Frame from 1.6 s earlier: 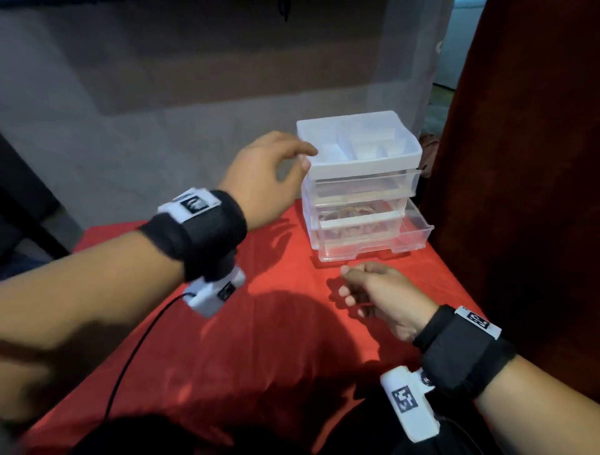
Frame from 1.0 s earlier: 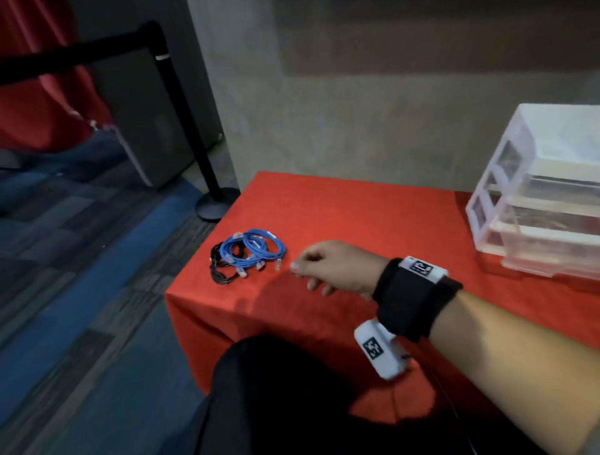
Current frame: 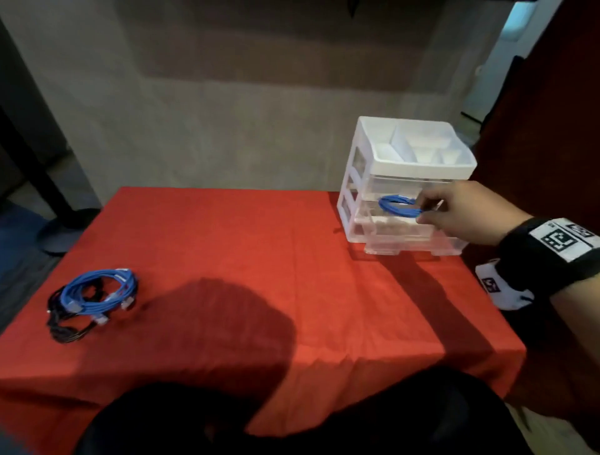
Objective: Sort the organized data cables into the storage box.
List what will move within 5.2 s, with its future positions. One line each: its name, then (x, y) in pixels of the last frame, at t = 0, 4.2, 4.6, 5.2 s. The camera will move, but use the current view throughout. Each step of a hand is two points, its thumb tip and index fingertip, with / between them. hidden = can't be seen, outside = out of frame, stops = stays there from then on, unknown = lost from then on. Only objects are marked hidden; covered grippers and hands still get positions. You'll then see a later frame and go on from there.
coiled blue ethernet cable: (94, 295) hidden hidden (299, 301)

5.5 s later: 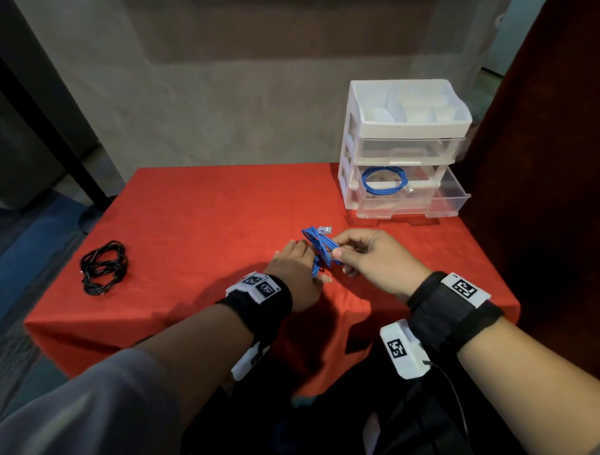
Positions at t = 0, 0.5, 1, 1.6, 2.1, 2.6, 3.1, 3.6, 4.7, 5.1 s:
coiled blue ethernet cable: (321, 244) (349, 243) (340, 243) (326, 244) (323, 235) (336, 198) hidden hidden hidden hidden
coiled blue ethernet cable: (316, 265) (317, 261) (311, 271) (316, 268) (315, 268) (306, 264) (292, 268) (292, 268) hidden hidden
left hand: (327, 277)/(315, 253) (329, 265)/(327, 253) (322, 251)/(319, 255) (324, 252)/(316, 250) (325, 247)/(314, 256) (304, 262)/(304, 243) unknown
right hand: (334, 252)/(328, 253) (370, 247)/(365, 250) (360, 245)/(356, 250) (337, 262)/(338, 258) (327, 249)/(328, 248) (343, 217)/(345, 215) unknown

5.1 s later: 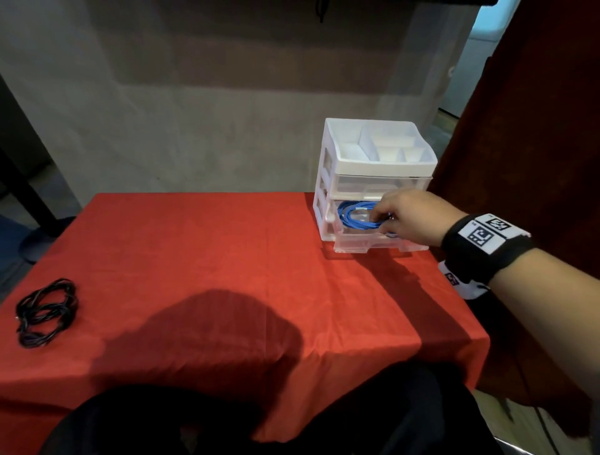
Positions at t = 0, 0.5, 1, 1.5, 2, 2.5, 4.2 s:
clear plastic drawer: (378, 231) (378, 231) (378, 231) (382, 231) (371, 224) (367, 210) (366, 213)

